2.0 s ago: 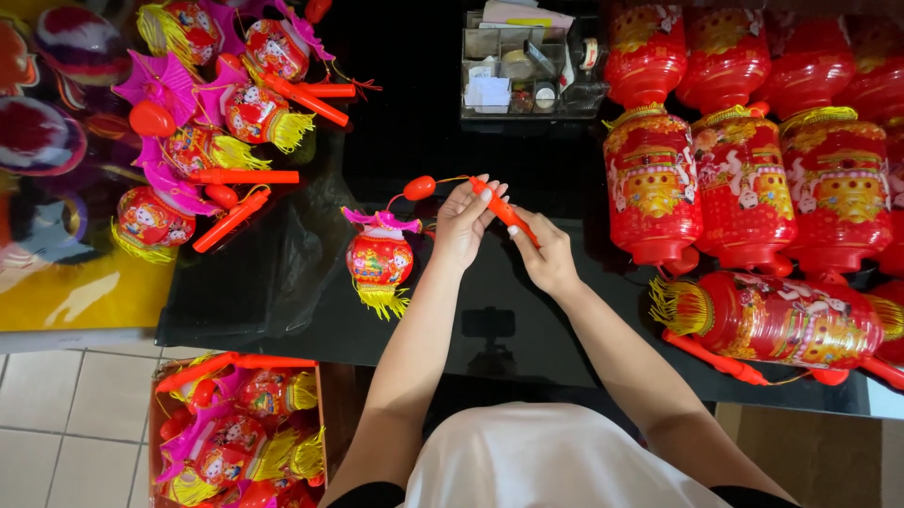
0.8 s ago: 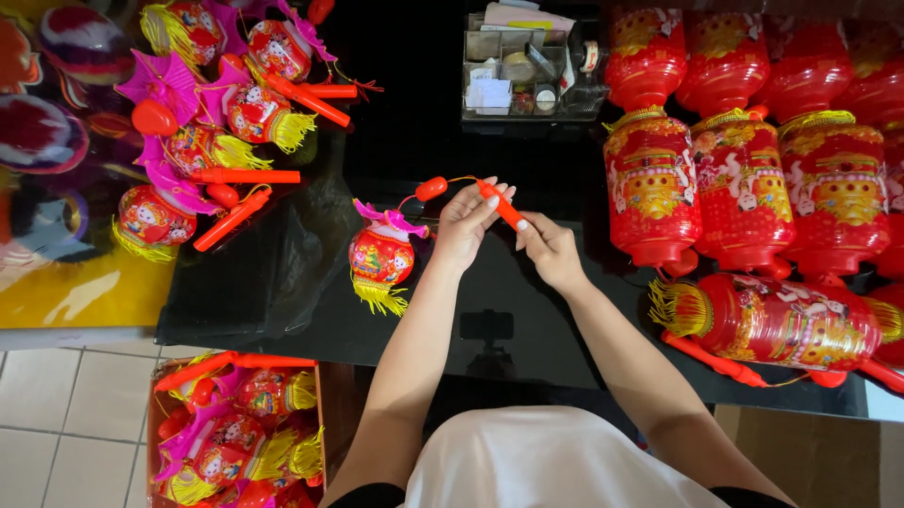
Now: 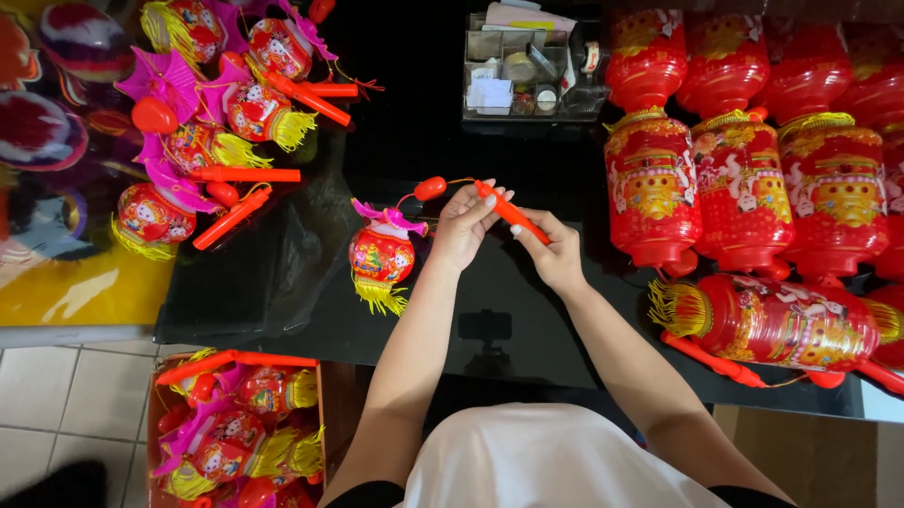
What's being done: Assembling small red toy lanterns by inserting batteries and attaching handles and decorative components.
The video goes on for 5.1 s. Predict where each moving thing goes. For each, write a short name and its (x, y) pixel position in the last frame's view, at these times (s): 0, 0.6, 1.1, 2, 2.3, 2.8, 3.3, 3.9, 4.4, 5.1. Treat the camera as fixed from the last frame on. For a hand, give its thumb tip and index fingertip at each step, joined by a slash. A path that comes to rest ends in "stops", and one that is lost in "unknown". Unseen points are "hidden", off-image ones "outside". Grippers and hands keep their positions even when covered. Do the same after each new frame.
small red lantern with pink top: (381, 255) (382, 252) (383, 250) (387, 246) (388, 243) (391, 241) stops
left hand: (495, 197)/(493, 181) (495, 199)/(493, 177) (502, 200)/(496, 177) (505, 199)/(501, 180) (507, 203)/(502, 181) (510, 206)/(503, 181) stops

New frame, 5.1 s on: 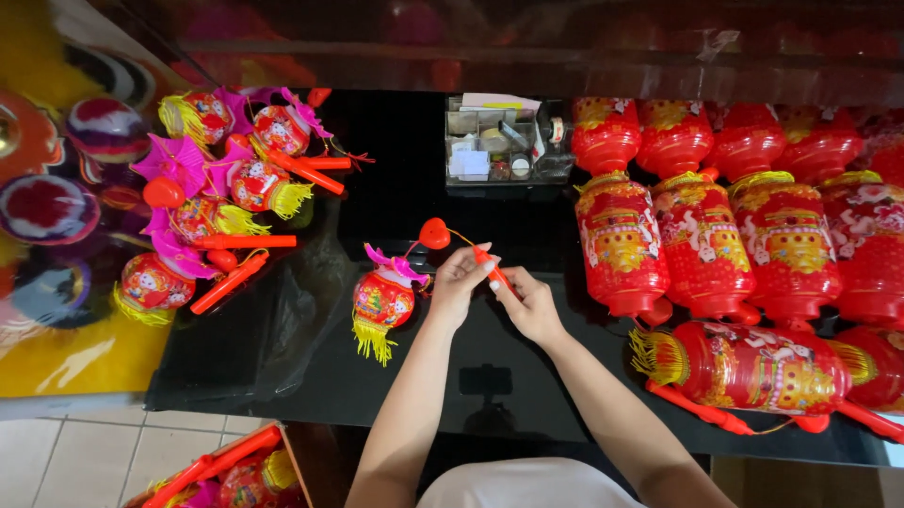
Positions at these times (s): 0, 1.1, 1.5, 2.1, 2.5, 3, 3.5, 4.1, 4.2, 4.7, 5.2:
small red lantern with pink top: (383, 298) (389, 293) stops
red tube handle: (499, 281) (508, 284) (516, 285) (503, 280) (502, 285) (501, 286) (500, 283) (521, 289) (521, 287) (515, 285) (512, 276)
cardboard box of lanterns: (226, 480) (226, 480) (226, 480) outside outside outside outside outside stops
left hand: (493, 265)/(488, 241) (496, 269)/(500, 241) (496, 300)/(496, 278) (241, 458)/(163, 503) (322, 455)/(266, 453) (320, 448)/(304, 434) (329, 453)/(318, 438) (496, 278)/(487, 255) (499, 253)/(501, 237) (507, 258)/(513, 242) (501, 255)/(505, 242)
right hand: (497, 284)/(491, 278) (507, 275)/(502, 294) (516, 269)/(506, 282) (500, 272)/(494, 285) (498, 272)/(492, 284) (496, 272)/(492, 286) (496, 271)/(491, 276) (524, 264)/(514, 257) (521, 264)/(515, 259) (511, 273)/(498, 267) (501, 277)/(503, 267)

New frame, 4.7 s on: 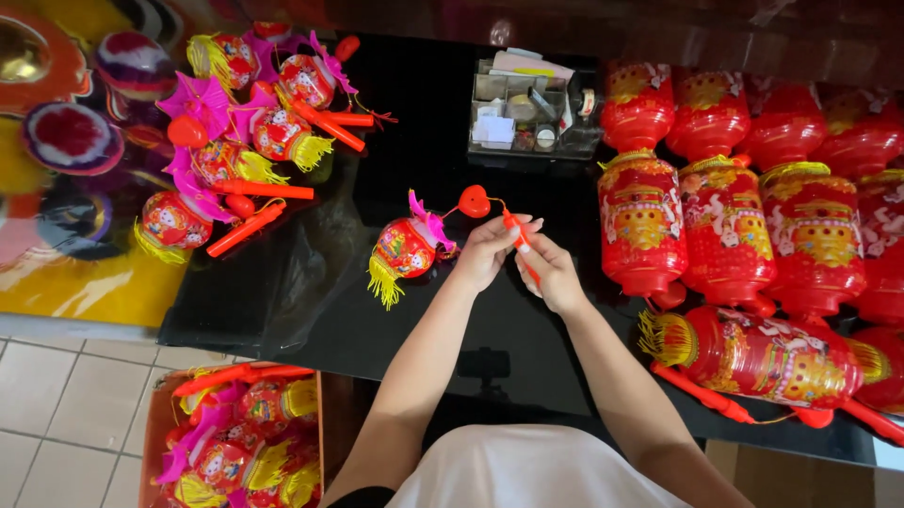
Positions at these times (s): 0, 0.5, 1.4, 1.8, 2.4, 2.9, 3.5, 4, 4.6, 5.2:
red tube handle: (527, 255) (525, 247) (525, 239) (523, 238) (534, 239) (527, 238) (523, 242) (528, 234) (532, 238) (495, 263)
left hand: (522, 227)/(530, 212) (516, 224)/(521, 212) (520, 227)/(525, 215) (508, 219)/(513, 206) (498, 215)/(502, 203) (490, 212)/(493, 202) (490, 209)/(491, 204) (487, 206)/(498, 198) (489, 201)/(505, 192) (474, 195)/(486, 203)
right hand: (524, 244)/(511, 238) (513, 247)/(517, 237) (522, 240)/(512, 254) (522, 243)/(519, 244) (527, 243)/(535, 237) (521, 245)/(529, 233) (518, 248)/(526, 239) (531, 243)/(532, 234) (527, 243)/(529, 233) (501, 264)/(487, 256)

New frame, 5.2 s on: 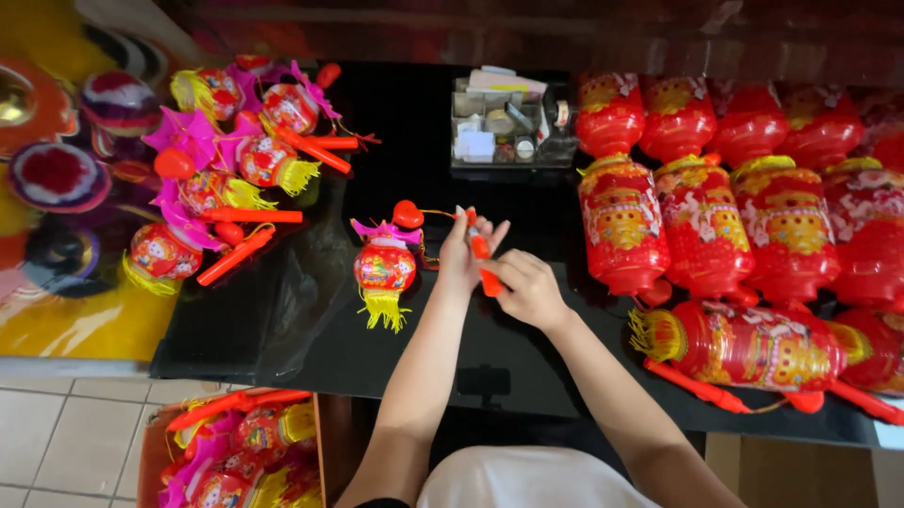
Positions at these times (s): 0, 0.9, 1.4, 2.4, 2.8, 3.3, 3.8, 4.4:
red tube handle: (486, 272) (528, 220) (493, 257) (538, 241) (512, 274) (526, 265) (523, 255) (517, 254)
blue and white battery: hidden (491, 254) (506, 231) (537, 181) stops
blue and white battery: hidden (482, 248) hidden hidden hidden (450, 220) stops
left hand: (461, 208)/(474, 215) (481, 215)/(495, 214) (480, 224)/(494, 213) (487, 219)/(489, 210) (482, 221)/(484, 211) (491, 225)/(490, 213) stops
right hand: (492, 273)/(478, 265) (518, 229)/(528, 217) (485, 271)/(491, 237) (516, 241)/(520, 231) (499, 266)/(498, 259) (510, 259)/(518, 253) (516, 255)/(522, 253) (513, 259)/(522, 244)

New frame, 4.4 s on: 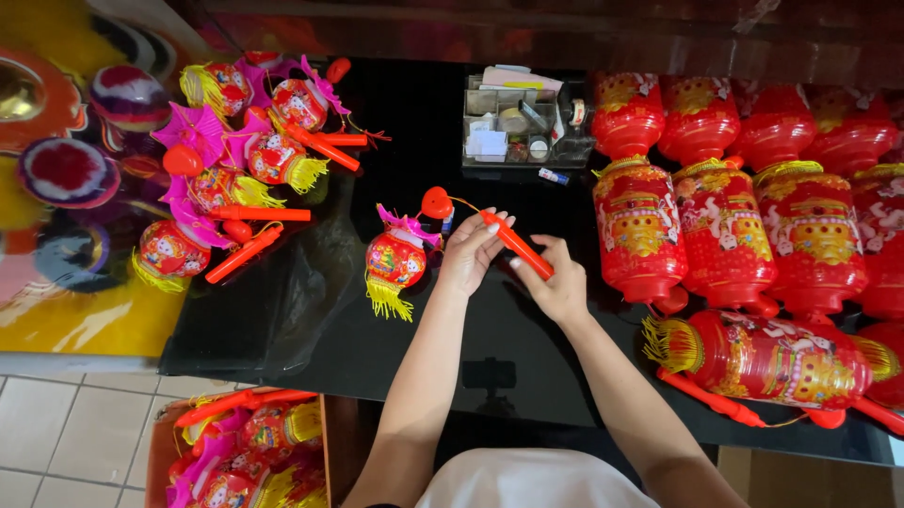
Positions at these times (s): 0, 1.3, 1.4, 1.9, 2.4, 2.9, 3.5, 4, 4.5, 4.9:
small red lantern with pink top: (395, 258) (395, 257) (395, 256) (388, 268) (345, 374) (251, 463) (263, 448) (270, 435) (287, 447) (287, 447)
red tube handle: (527, 255) (524, 259) (523, 258) (510, 268) (402, 331) (252, 395) (240, 401) (280, 405) (318, 409) (318, 409)
cardboard box of lanterns: (237, 456) (237, 456) (237, 456) (237, 456) (237, 456) (237, 456) (237, 456) outside outside outside
left hand: (498, 225)/(496, 207) (500, 231)/(497, 210) (498, 232)/(497, 208) (493, 266)/(488, 230) (389, 415)/(294, 346) (181, 474)/(154, 499) outside outside (140, 387)/(51, 388) (237, 254)/(213, 203)
right hand: (523, 260)/(533, 245) (530, 252)/(522, 270) (527, 254)/(517, 269) (510, 273)/(502, 269) (412, 350)/(378, 344) (266, 400)/(252, 389) (263, 456)/(247, 401) (270, 447)/(261, 380) (425, 254)/(434, 220) (436, 251)/(442, 221)

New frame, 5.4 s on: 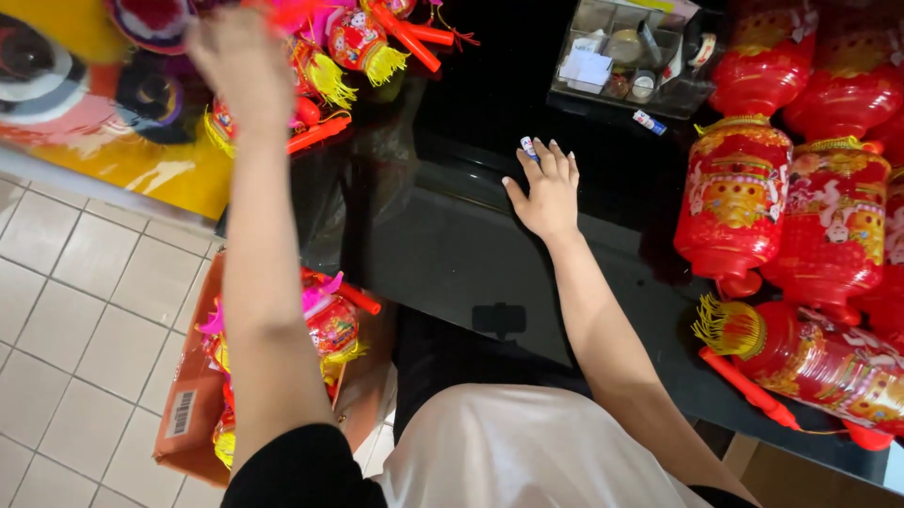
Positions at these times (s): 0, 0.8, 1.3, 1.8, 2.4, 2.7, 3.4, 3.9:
small red lantern with pink top: (282, 14) (523, 225) (570, 273) (522, 239) (527, 225) (519, 232) stops
left hand: (196, 21)/(226, 41) (483, 200)/(436, 159) (560, 192)/(544, 173) (502, 175)/(474, 177) (580, 249)/(576, 196) (505, 268)/(477, 158) (501, 240)/(506, 192) (507, 255)/(511, 197)
right hand: (508, 179)/(519, 149) (559, 274)/(619, 131) (559, 269)/(564, 235) (555, 243)/(583, 205) (595, 272)/(624, 209) (658, 280)/(653, 238) (593, 271)/(616, 209) (598, 275)/(604, 221)

